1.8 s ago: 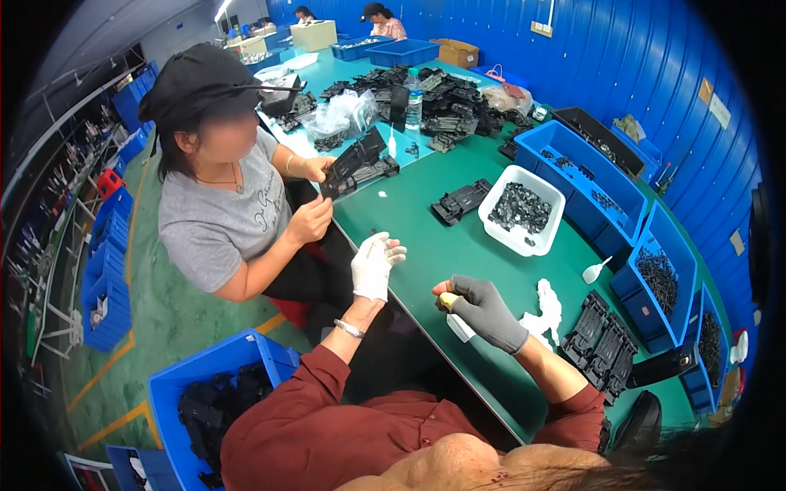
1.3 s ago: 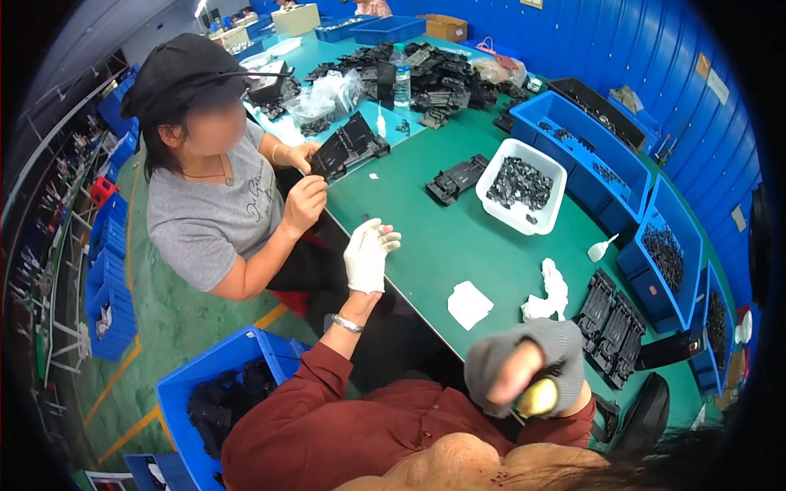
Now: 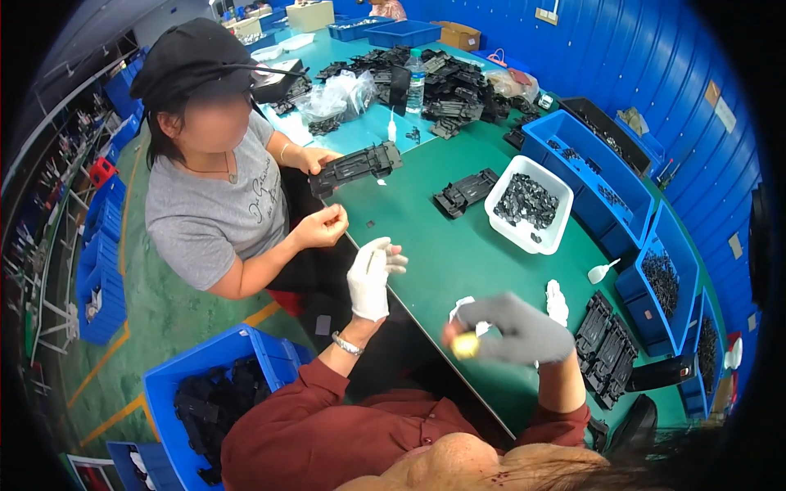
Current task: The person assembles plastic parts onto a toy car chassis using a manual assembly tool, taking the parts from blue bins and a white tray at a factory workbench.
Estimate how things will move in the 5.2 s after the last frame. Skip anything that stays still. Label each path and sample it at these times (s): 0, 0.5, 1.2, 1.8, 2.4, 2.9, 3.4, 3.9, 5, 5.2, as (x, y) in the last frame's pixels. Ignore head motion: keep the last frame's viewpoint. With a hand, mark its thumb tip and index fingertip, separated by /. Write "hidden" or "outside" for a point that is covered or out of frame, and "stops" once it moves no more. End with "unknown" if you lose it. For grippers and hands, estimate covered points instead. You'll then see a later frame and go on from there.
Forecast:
white glue bottle with long nozzle: (599, 273) (599, 273) (599, 273) (599, 273) (599, 273) (599, 273) (599, 273) (599, 273) (643, 275) (667, 281)
left hand: (379, 251)/(387, 240) (350, 299)/(359, 286) (405, 355)/(416, 355) (422, 370)/(410, 393) (433, 374)/(418, 396) (427, 373)/(421, 394) (417, 378)/(427, 374) (412, 371)/(417, 369) (446, 394)/(459, 390) (445, 396)/(457, 393)
right hand: (461, 349)/(453, 341) (376, 226)/(376, 231) (484, 260)/(486, 258) (513, 329)/(512, 322) (551, 456)/(519, 449) (567, 251)/(557, 253) (528, 215)/(526, 218) (592, 280)/(598, 285) (645, 291)/(633, 270) (664, 299)/(659, 270)

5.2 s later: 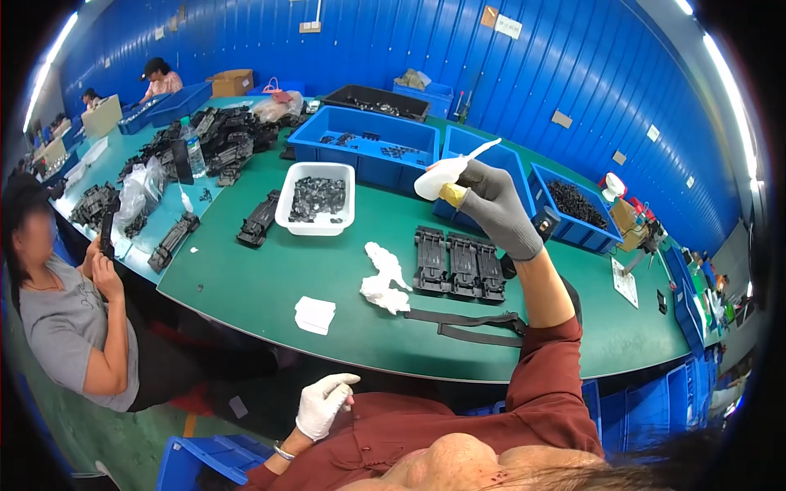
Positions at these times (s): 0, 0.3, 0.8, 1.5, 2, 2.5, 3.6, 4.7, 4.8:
white glue bottle with long nozzle: (441, 176) (458, 154) (399, 241) (376, 269) (330, 273) (318, 282) (314, 290) (320, 292) (320, 292)
left hand: (346, 388)/(356, 379) (345, 390)/(354, 382) (355, 360)/(362, 348) (369, 287)/(382, 277) (331, 288)/(324, 264) (323, 293)/(315, 278) (314, 298)/(308, 288) (321, 304)/(316, 287) (321, 304)/(315, 286)
right hand: (447, 190)/(434, 174) (470, 175)/(458, 162) (406, 252)/(403, 242) (386, 276)/(381, 260) (342, 281)/(333, 262) (337, 286)/(322, 274) (331, 298)/(316, 282) stops

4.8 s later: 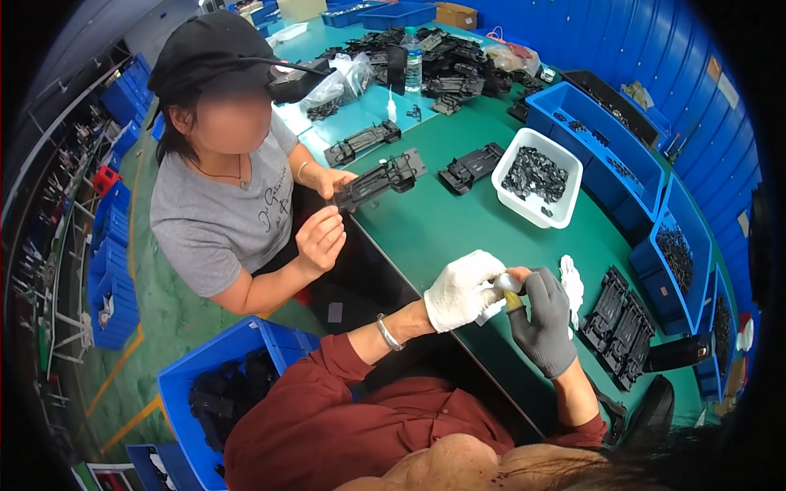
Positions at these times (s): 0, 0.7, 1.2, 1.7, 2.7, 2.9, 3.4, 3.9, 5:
left hand: (496, 291)/(503, 272) (498, 300)/(503, 280) (501, 302)/(504, 279) stops

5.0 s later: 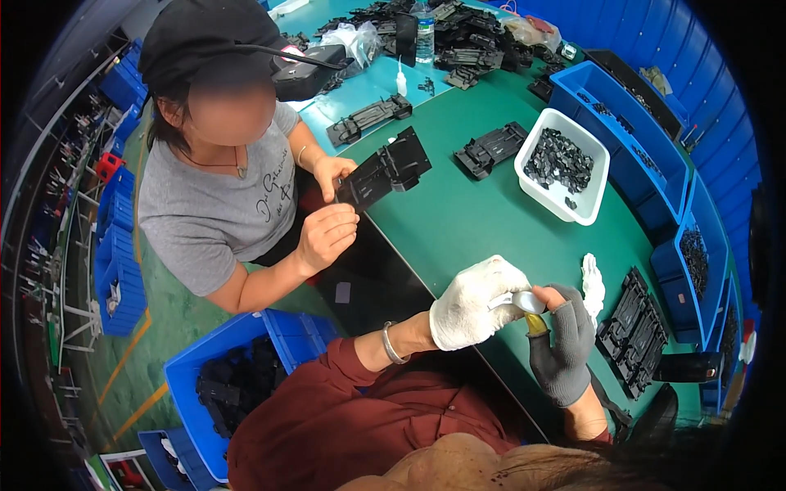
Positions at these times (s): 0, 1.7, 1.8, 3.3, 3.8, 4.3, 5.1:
white glue bottle with long nozzle: (527, 302) (521, 284) (521, 283) (518, 287) (525, 284) (518, 277) (518, 286)
left hand: (524, 310)/(526, 288) (511, 293)/(519, 270) (510, 293)/(519, 270) (512, 292)/(519, 284) (521, 294)/(524, 277) (514, 285)/(518, 269) (513, 291)/(518, 283)
right hand: (536, 317)/(540, 289) (531, 308)/(534, 280) (531, 308)/(535, 280) (533, 309)/(532, 284) (532, 305)/(536, 280) (529, 305)/(531, 276) (522, 312)/(532, 289)

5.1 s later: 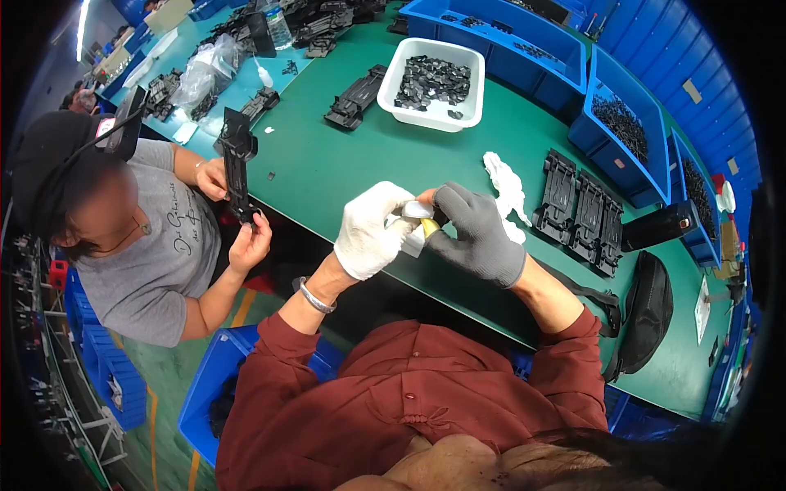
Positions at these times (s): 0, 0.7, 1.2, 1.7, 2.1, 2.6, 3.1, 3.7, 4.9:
white glue bottle with long nozzle: (416, 210) (417, 214) (418, 214) (418, 212) (420, 204) (424, 196) (455, 186) (474, 198) (521, 101)
left hand: (416, 217)/(415, 207) (410, 222)/(417, 209) (414, 222)/(416, 208) (415, 221)/(417, 206) (419, 214)/(420, 200) (389, 215)/(391, 193) (443, 276)/(453, 260) (473, 192)/(472, 180) (360, 259)/(364, 238)

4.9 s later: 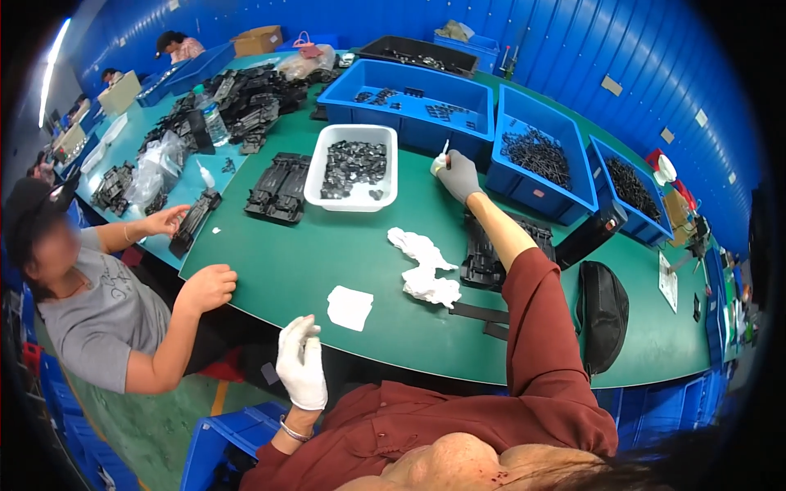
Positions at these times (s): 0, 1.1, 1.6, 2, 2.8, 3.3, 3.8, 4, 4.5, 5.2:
black toy car chassis: hidden hidden hidden hidden (207, 479) (224, 362) (262, 324) (304, 354) (335, 357) (386, 347)
small black plastic part: hidden hidden hidden hidden hidden hidden (358, 166) (368, 198) (410, 271) (412, 299)
left hand: (314, 338)/(313, 320) (233, 484)/(238, 481) (281, 461)/(266, 460) (282, 463)/(276, 462) (218, 481)/(204, 479) (197, 356)/(196, 330) (233, 299)/(254, 285) (273, 327)/(299, 312) (310, 333)/(334, 319) (386, 328)/(401, 303)
right hand: (439, 165)/(447, 164) (463, 173)/(453, 160) (427, 224)/(409, 212) (404, 222)/(395, 213) (357, 181)/(354, 180) (354, 179)/(356, 179) (356, 173)/(354, 176) (373, 193)/(366, 195) (416, 258)/(410, 262) (424, 300)/(420, 299)

